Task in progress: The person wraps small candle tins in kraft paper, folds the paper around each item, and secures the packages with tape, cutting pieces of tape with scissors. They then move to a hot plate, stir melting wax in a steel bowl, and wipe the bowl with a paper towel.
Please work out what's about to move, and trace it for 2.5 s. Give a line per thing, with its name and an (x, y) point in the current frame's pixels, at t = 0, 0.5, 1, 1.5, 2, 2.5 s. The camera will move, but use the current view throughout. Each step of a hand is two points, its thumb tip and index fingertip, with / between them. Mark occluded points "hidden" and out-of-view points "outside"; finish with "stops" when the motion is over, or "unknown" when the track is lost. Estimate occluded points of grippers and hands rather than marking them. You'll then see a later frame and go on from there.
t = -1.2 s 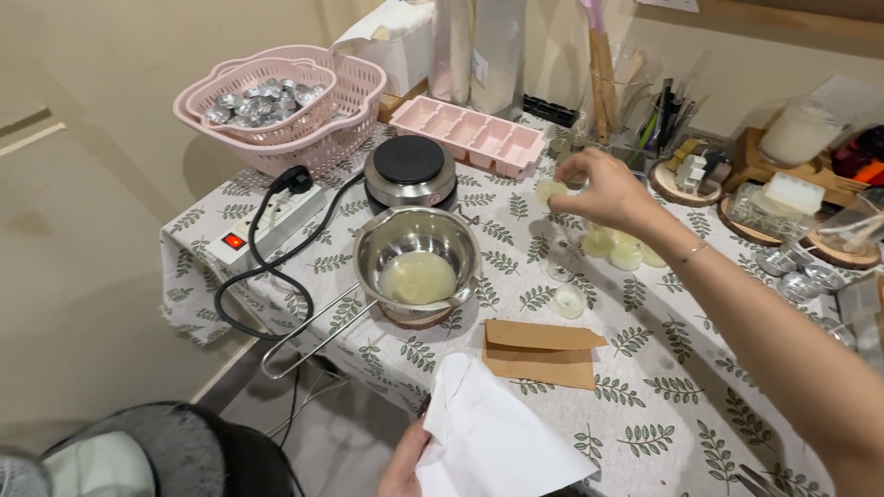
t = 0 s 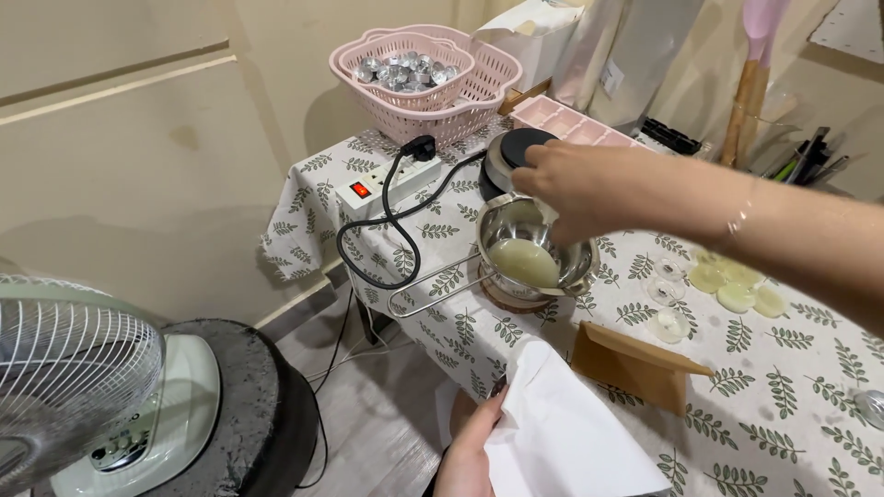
white paper towel: (559, 431) (551, 425) (606, 296) (553, 240) (542, 312) (521, 323)
small clear plastic tealight cup: (547, 211) (547, 218) (554, 206) (622, 231) (670, 249) (662, 232)
left hand: (494, 380)/(496, 361) (486, 383)/(517, 371) (529, 272)/(554, 248) (504, 224)/(531, 201) (497, 288)/(537, 267) (476, 299)/(512, 286)
right hand: (552, 221)/(524, 188) (524, 216)/(565, 206) (538, 194)/(571, 196) (634, 232)/(649, 232) (673, 230)/(686, 217) (725, 261)/(718, 233)

